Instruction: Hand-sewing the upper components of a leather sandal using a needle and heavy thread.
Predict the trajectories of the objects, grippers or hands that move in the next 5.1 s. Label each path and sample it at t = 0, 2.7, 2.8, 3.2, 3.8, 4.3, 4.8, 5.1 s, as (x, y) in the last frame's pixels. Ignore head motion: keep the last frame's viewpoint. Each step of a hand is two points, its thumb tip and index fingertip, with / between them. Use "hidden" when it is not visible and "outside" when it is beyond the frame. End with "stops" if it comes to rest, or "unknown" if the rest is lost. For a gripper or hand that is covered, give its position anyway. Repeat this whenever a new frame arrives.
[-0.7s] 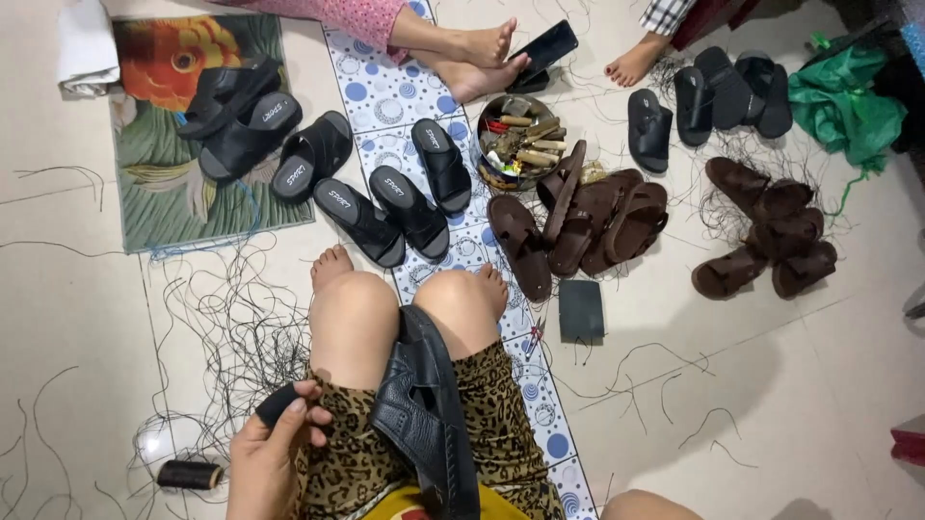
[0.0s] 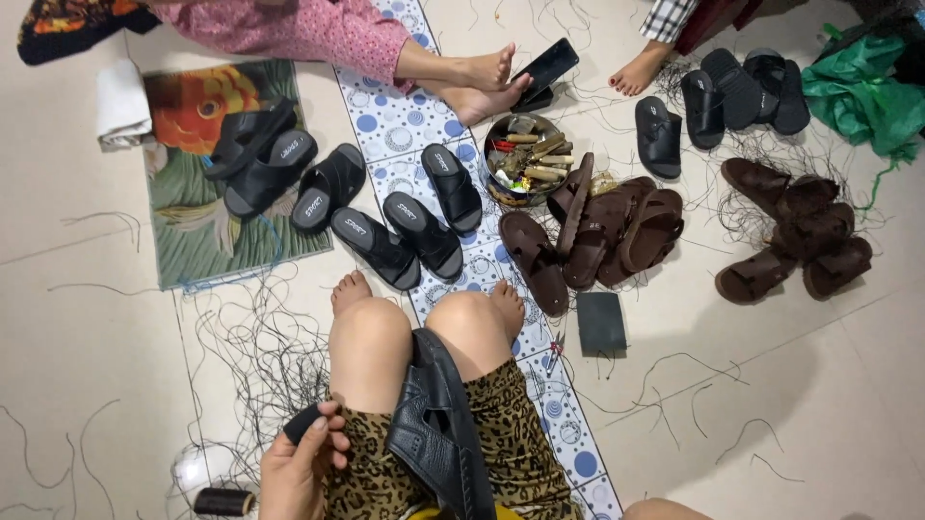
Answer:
wooden-handled sewing awl: hidden (592, 427) (552, 419) (512, 434) (519, 436) (522, 429) (522, 437) (523, 440)
left hand: (321, 421)/(333, 407) (327, 460)/(306, 470) (445, 476)/(434, 479) (452, 467)/(439, 469) (458, 460)/(436, 477) (456, 469)/(444, 473) (455, 467)/(446, 468) (463, 468)/(444, 481)
right hand: (461, 313)/(506, 284) (582, 408)/(569, 365) (545, 438)/(520, 407) (528, 457)/(481, 428) (539, 460)/(491, 421) (534, 448)/(492, 421) (535, 455)/(490, 428) (541, 460)/(496, 424)

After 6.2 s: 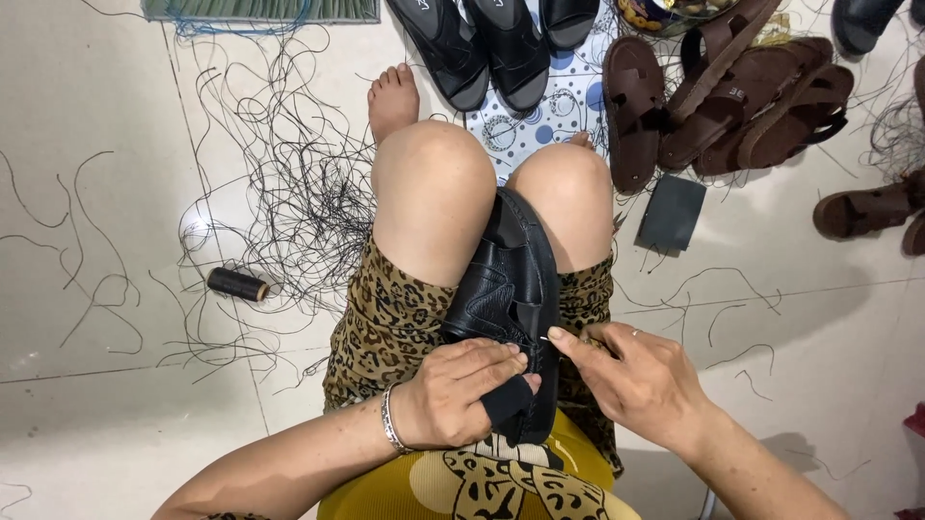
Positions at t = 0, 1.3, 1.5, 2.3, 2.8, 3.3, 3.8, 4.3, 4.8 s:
black leather sandal: (507, 312) (517, 308) (516, 308) (519, 286) (516, 275) (513, 271) (524, 284) (524, 269) (513, 295)
wooden-handled sewing awl: (590, 342) (583, 348) (674, 371) hidden hidden hidden hidden hidden (615, 377)
heavy black sewing thread: hidden (530, 339) (580, 349) (557, 316) (556, 313) (550, 318) (547, 320) (557, 325) (545, 334)
left hand: (533, 385)/(520, 378) (512, 361)/(516, 333) (507, 349)/(526, 296) (519, 341)/(500, 321) (514, 324)/(504, 320) (505, 330)/(508, 321) (514, 324)/(506, 315) (530, 315)/(530, 305) (508, 295)/(530, 233)
right hand: (587, 354)/(556, 329) (585, 367)/(567, 331) (681, 394)/(644, 345) (574, 328)/(570, 340) (570, 326)/(566, 336) (560, 331)/(563, 345) (552, 336)/(555, 347) (569, 337)/(568, 345) (590, 351)/(570, 348)

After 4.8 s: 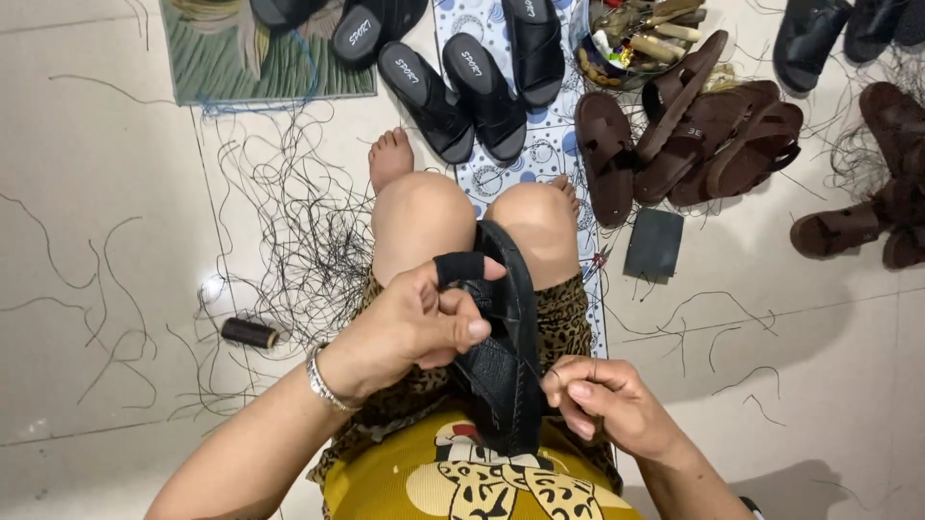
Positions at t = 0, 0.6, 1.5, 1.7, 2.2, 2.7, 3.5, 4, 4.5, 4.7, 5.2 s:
black leather sandal: (499, 339) (499, 339) (499, 339) (499, 339) (499, 339) (510, 330) (511, 332) (505, 325) stops
wooden-handled sewing awl: (596, 409) (761, 368) (590, 373) (625, 357) (590, 364) (586, 363) (584, 356) (565, 356) (565, 354) (561, 354) (593, 354)
heavy black sewing thread: (525, 367) (603, 376) (400, 302) (405, 262) (170, 250) hidden hidden hidden (507, 348) stops
left hand: (484, 329)/(503, 276) (414, 336)/(410, 320) (288, 202)/(321, 232) (479, 318)/(464, 296) (255, 275)/(248, 266) (507, 398)/(516, 297) (517, 391)/(523, 292) (513, 384)/(507, 314) (498, 375)/(506, 360) (496, 366)/(484, 363) (503, 358)/(511, 303)
right hand: (571, 385)/(551, 383) (801, 334)/(796, 337) (597, 329)/(588, 366) (607, 336)/(583, 358) (590, 381)/(559, 344) (592, 388)/(549, 356) (581, 370)/(547, 349) (555, 364)/(554, 346) (556, 359)/(552, 343) (563, 364)/(545, 335) (596, 379)/(560, 341)

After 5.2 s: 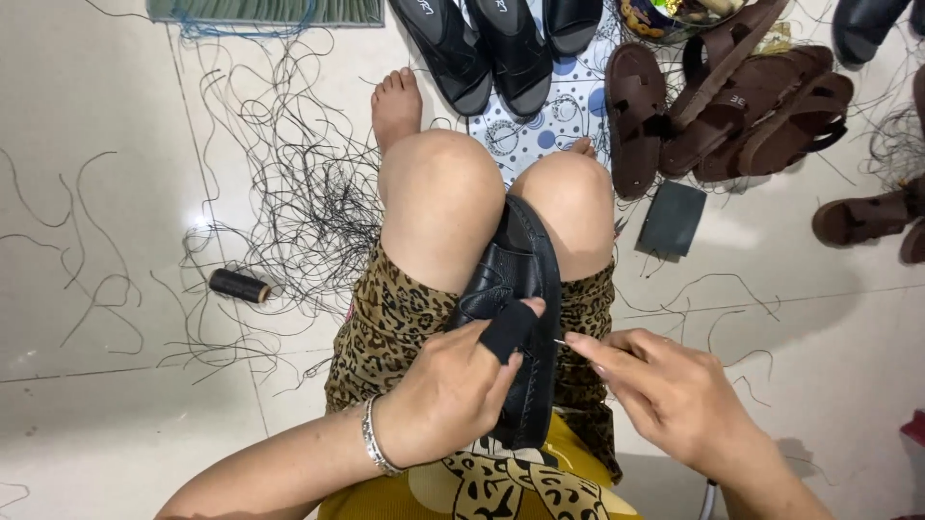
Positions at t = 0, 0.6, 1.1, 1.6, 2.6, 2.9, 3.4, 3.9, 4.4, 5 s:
wooden-handled sewing awl: (610, 351) (597, 355) (565, 349) (586, 354) (629, 365) (915, 358) (622, 382) (648, 360) (608, 358) (615, 351)
heavy black sewing thread: (522, 351) (515, 346) (511, 342) (554, 347) (532, 350) (630, 366) (414, 272) (401, 265) (132, 228) hidden
left hand: (513, 357)/(529, 300) (508, 360)/(512, 287) (500, 350)/(501, 276) (499, 344)/(508, 263) (483, 338)/(504, 288) (402, 382)/(362, 386) (268, 180)/(326, 186) (516, 349)/(506, 296) (243, 250)/(217, 251) (527, 378)/(540, 272)
right hand: (609, 376)/(575, 336) (604, 380)/(562, 335) (687, 404)/(658, 353) unknown

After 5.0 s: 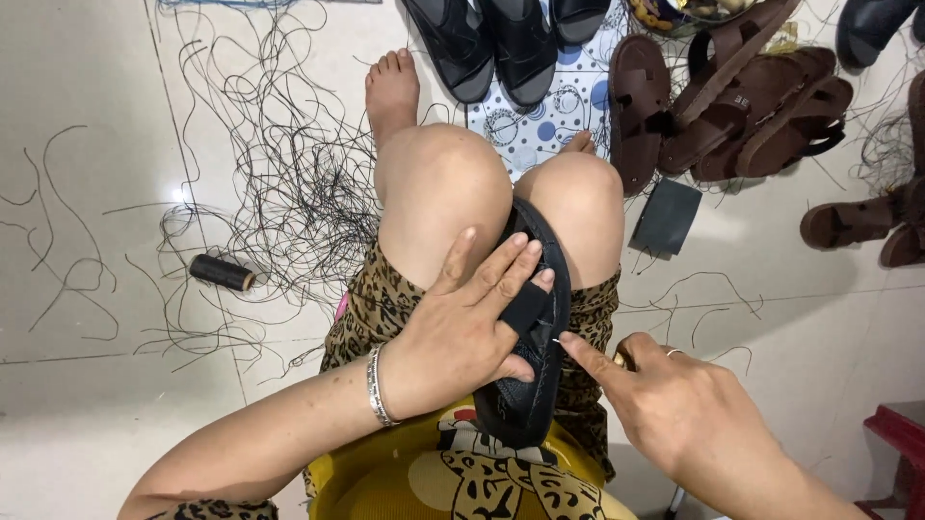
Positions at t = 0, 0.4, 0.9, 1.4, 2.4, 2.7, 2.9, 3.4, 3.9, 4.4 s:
wooden-handled sewing awl: (614, 357) (606, 347) (583, 343) (576, 353) (621, 364) (658, 368) (624, 375) (612, 388) (578, 393) (850, 376)
heavy black sewing thread: hidden hidden hidden (529, 328) (552, 348) (586, 355) (578, 349) (545, 340) (524, 356) (609, 369)
left hand: (525, 382)/(544, 274) (525, 374)/(545, 267) (525, 375)/(547, 269) (537, 427)/(523, 425) (529, 353)/(553, 297) (518, 360)/(570, 302) (518, 339)/(557, 295) (482, 332)/(454, 323) (498, 374)/(530, 305) (401, 356)/(406, 369)
right hand: (624, 395)/(577, 331) (610, 367)/(573, 329) (582, 354)/(576, 333) (584, 370)/(576, 335) (635, 387)/(592, 339) (626, 389)/(615, 343) (604, 355)/(593, 360) (598, 343)/(601, 362) (534, 363)/(534, 351) (889, 325)/(919, 314)

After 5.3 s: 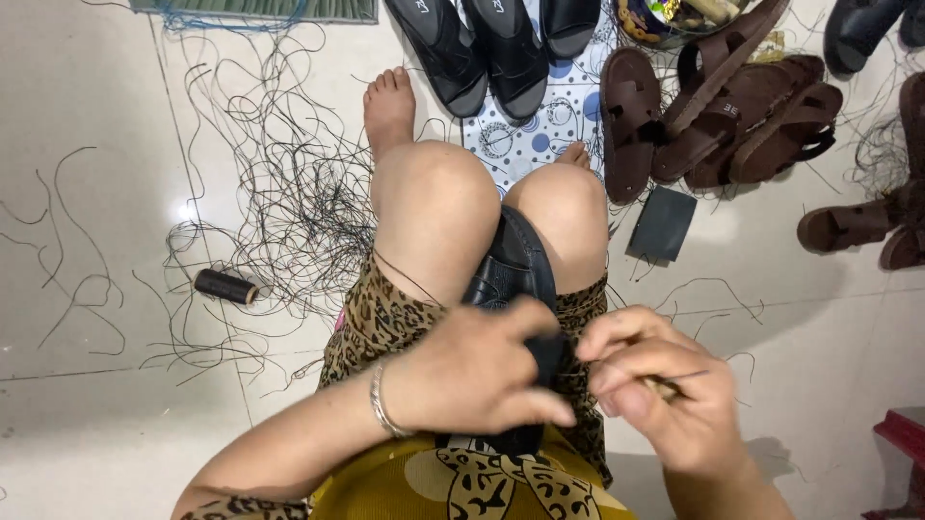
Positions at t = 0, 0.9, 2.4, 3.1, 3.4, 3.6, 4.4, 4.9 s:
black leather sandal: (512, 318) (520, 328) (515, 328) (518, 333) (514, 332) (516, 337) stops
wooden-handled sewing awl: (658, 384) (603, 351) (578, 345) (602, 347) (655, 361) (638, 375) (633, 382) (672, 349)
heavy black sewing thread: (408, 280) hidden (522, 335) (534, 342) (576, 350) (570, 368) (538, 342) (563, 319)
left hand: (549, 402)/(523, 340) (525, 383)/(524, 275) (519, 362)/(510, 351) (512, 364)/(509, 351) (521, 364)/(553, 299) (516, 335)/(542, 294) (486, 318)/(492, 270) (473, 349)/(487, 306)
right hand: (622, 379)/(612, 373) (605, 378)/(559, 337) (566, 352)/(564, 321) (611, 365)/(579, 324) (626, 385)/(610, 335) (602, 378)/(592, 380) (588, 384)/(578, 378) (662, 302)/(654, 306)

